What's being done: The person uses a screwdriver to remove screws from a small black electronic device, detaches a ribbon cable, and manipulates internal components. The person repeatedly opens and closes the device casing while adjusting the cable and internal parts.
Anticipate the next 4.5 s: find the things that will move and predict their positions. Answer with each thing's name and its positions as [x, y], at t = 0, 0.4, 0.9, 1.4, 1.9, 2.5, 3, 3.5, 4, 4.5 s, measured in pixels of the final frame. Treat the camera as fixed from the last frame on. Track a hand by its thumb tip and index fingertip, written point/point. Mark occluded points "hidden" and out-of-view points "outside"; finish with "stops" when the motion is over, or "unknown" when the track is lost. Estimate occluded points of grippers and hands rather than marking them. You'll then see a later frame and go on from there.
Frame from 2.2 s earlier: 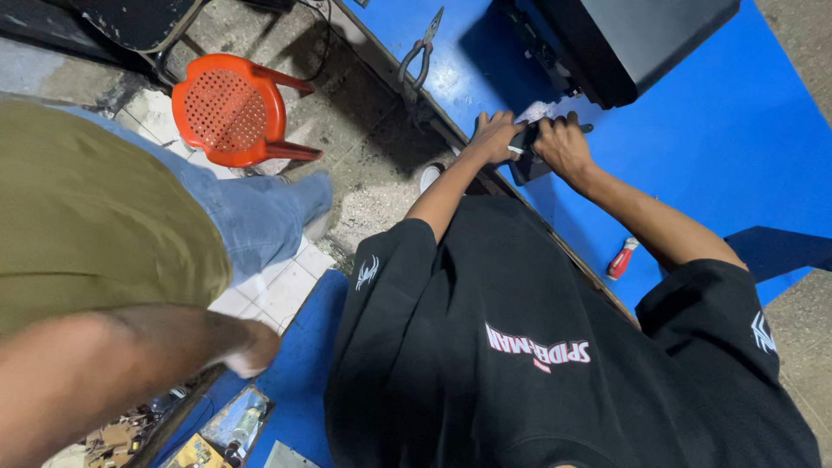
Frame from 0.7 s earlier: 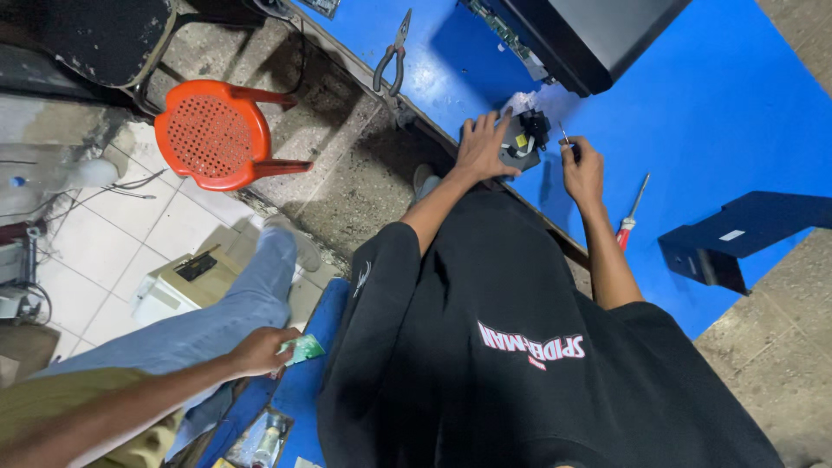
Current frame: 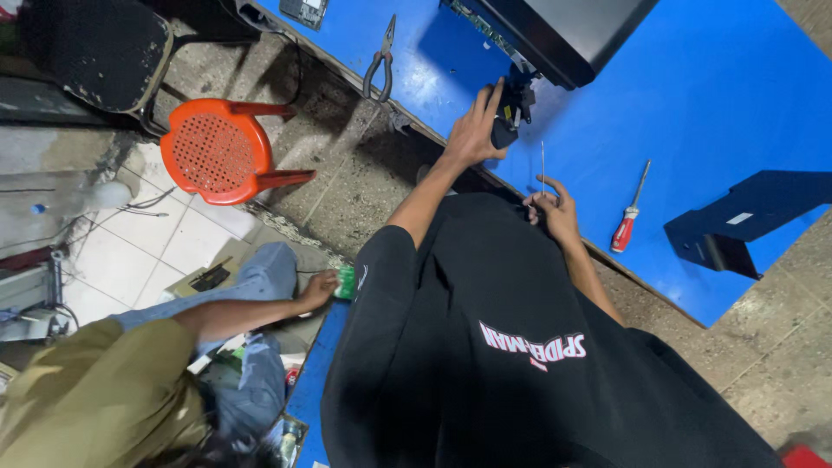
black keypad control panel with ribbon cable: [510, 114] [522, 98] [526, 113] [512, 100] [505, 142] [516, 209] [520, 243] [522, 250] [515, 259] [513, 262]
long screwdriver with dark green handle: [542, 182] [538, 183] [540, 182] [545, 182] [560, 163] [574, 190] [639, 204] [666, 255] [644, 223] [551, 221]
left hand: [511, 155]/[501, 72] [485, 125]/[522, 95] [499, 128]/[527, 113] [481, 126]/[512, 84] [511, 179]/[481, 117] [479, 196]/[509, 160] [478, 224]/[513, 189] [474, 226]/[508, 202] [461, 248]/[493, 219] [463, 257]/[486, 224]
right hand: [532, 191]/[533, 169] [529, 191]/[528, 170] [534, 190]/[532, 170] [543, 181]/[544, 164] [536, 160]/[543, 168] [535, 216]/[567, 213] [639, 225]/[649, 213] [702, 270]/[682, 251] [646, 229]/[671, 197] [560, 230]/[567, 198]

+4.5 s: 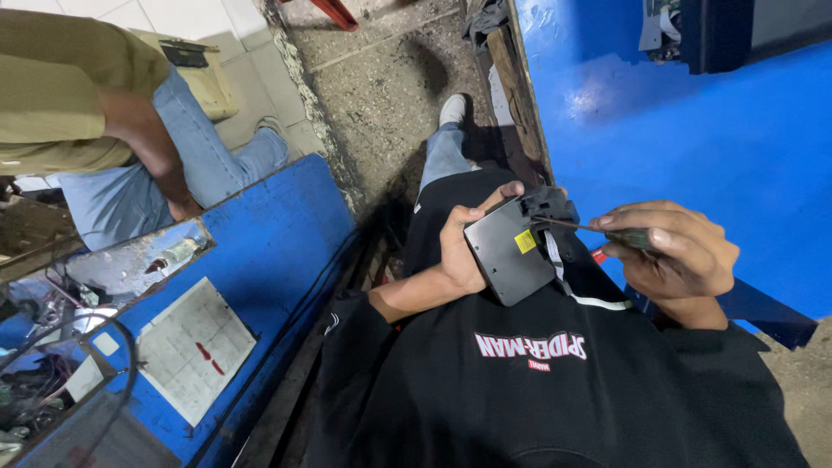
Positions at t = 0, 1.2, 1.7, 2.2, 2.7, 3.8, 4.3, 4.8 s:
black keypad control panel with ribbon cable: [520, 244] [520, 241] [522, 232] [525, 230] [529, 229] [549, 176] [583, 152] [604, 148]
long screwdriver with dark green handle: [605, 231] [589, 220] [586, 210] [614, 212] [604, 213] [646, 189] [594, 168] [621, 187]
left hand: [476, 208]/[521, 192] [482, 199]/[525, 187] [485, 191]/[524, 176] [491, 190]/[530, 175] [497, 188]/[536, 175] [538, 127]/[558, 126] [598, 85]/[588, 108] [615, 87]/[585, 106]
right hand: [599, 245]/[650, 221] [644, 247]/[620, 218] [621, 229]/[629, 226] [610, 221]/[629, 209] [621, 221]/[634, 217] [646, 206]/[658, 199] [569, 172]/[587, 156] [610, 158]/[610, 164]

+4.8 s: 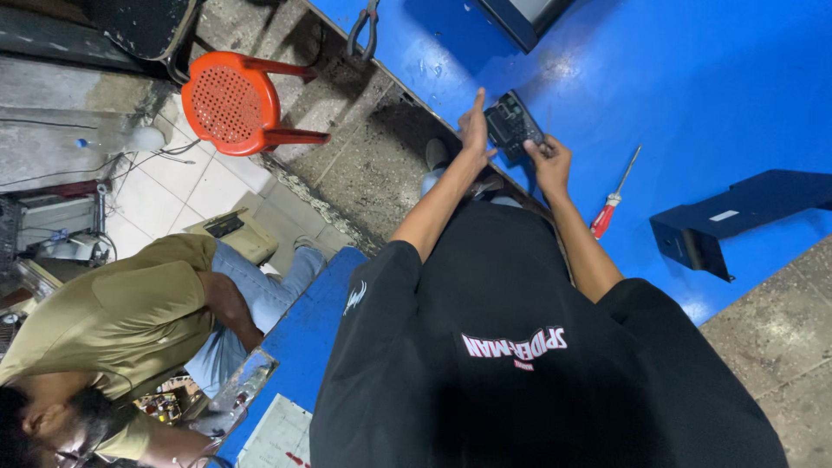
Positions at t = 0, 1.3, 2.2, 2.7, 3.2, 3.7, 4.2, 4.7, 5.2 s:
black keypad control panel with ribbon cable: [514, 126] [531, 123] [599, 122] [518, 157] [469, 192] [438, 199] [448, 198] [455, 191] [464, 179]
long screwdriver with dark green handle: [547, 148] [562, 144] [625, 160] [601, 185] [565, 222] [599, 222] [528, 169] [546, 153] [562, 126]
left hand: [485, 79]/[485, 102] [461, 93]/[460, 107] [464, 102]/[466, 112] [488, 124]/[518, 114] [412, 165]/[457, 150] [367, 190]/[419, 161] [389, 199]/[438, 159] [390, 182]/[447, 154] [393, 158]/[457, 134]
right hand: [521, 131]/[527, 135] [547, 131]/[548, 134] [609, 142]/[612, 143] [511, 204]/[513, 186] [566, 232]/[559, 222] [589, 223]/[608, 217] [470, 178]/[517, 182] [483, 167]/[534, 172] [498, 150]/[548, 149]

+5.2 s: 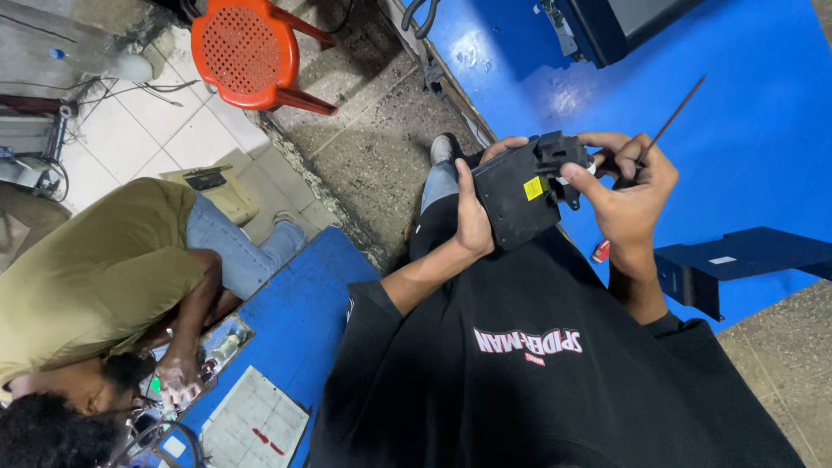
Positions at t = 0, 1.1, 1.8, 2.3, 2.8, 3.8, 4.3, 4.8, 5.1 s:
black keypad control panel with ribbon cable: [525, 190] [523, 191] [526, 211] [528, 213] [536, 239] [520, 239] [522, 234] [531, 217] [537, 220]
long screwdriver with dark green handle: [642, 155] [623, 164] [633, 228] [640, 232] [646, 224] [651, 205] [643, 199] [623, 191] [624, 191]
left hand: [453, 157]/[523, 142] [467, 167]/[518, 135] [500, 208]/[517, 153] [512, 228]/[521, 159] [521, 240]/[530, 171] [524, 224]/[522, 179] [504, 200]/[521, 164] [496, 180]/[514, 147] [489, 178]/[521, 152]
right hand: [567, 168]/[621, 175] [563, 167]/[602, 183] [559, 233]/[619, 232] [564, 231]/[622, 241] [568, 231]/[626, 232] [576, 222]/[628, 222] [577, 213]/[626, 214] [562, 219]/[610, 213] [565, 214]/[611, 208]

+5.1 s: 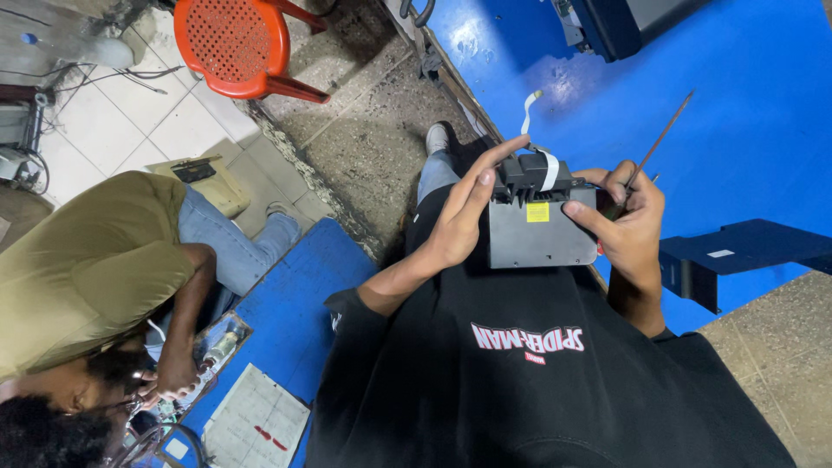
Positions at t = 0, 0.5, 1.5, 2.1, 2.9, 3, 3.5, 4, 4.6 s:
black keypad control panel with ribbon cable: [539, 213] [537, 212] [546, 246] [539, 220] [525, 201] [522, 201] [521, 183] [518, 184] [503, 210]
long screwdriver with dark green handle: [629, 182] [634, 215] [653, 296] [592, 271] [594, 178] [592, 177] [590, 163] [597, 165] [558, 181]
left hand: [491, 171]/[524, 142] [542, 235]/[538, 156] [520, 316]/[534, 308] [531, 227]/[514, 209] [514, 195]/[506, 170] [517, 186]/[505, 160] [511, 161]/[495, 133] [514, 175]/[488, 124] [504, 252]/[516, 163]
right hand: [568, 206]/[616, 200] [567, 214]/[613, 226] [586, 258]/[617, 258] [556, 215]/[601, 217] [538, 193]/[583, 197] [535, 191]/[581, 197] [549, 186]/[577, 176] [537, 208]/[580, 174] [506, 228]/[545, 197]

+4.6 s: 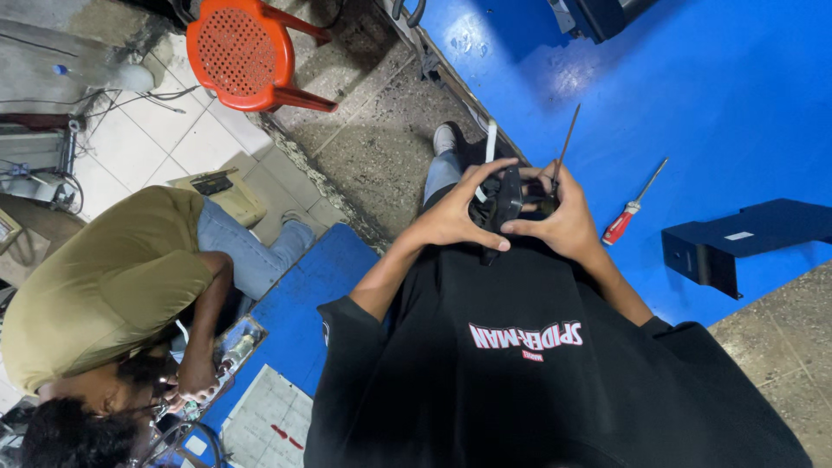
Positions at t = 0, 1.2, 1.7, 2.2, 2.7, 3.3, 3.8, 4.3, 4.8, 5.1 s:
black keypad control panel with ribbon cable: [502, 208] [523, 239] [501, 252] [504, 227] [496, 209] [494, 210] [504, 214] [518, 228] [505, 215] [505, 212]
long screwdriver with dark green handle: [556, 175] [555, 191] [565, 218] [582, 217] [562, 222] [546, 236] [523, 273] [549, 282] [539, 253] [540, 242]
left hand: [505, 250]/[512, 160] [504, 263]/[536, 234] [511, 276]/[510, 317] [519, 288]/[485, 235] [484, 214]/[492, 154] [478, 206]/[500, 163] [482, 219]/[492, 185] [494, 255]/[494, 219] [499, 239]/[498, 207] [502, 234]/[497, 205]
right hand: [506, 225]/[544, 192] [549, 253]/[544, 205] [547, 308]/[550, 238] [523, 283]/[566, 224] [497, 265]/[543, 222] [488, 260]/[538, 223] [490, 255]/[536, 246] [501, 252]/[536, 256] [502, 253]/[536, 230] [501, 255]/[537, 227]

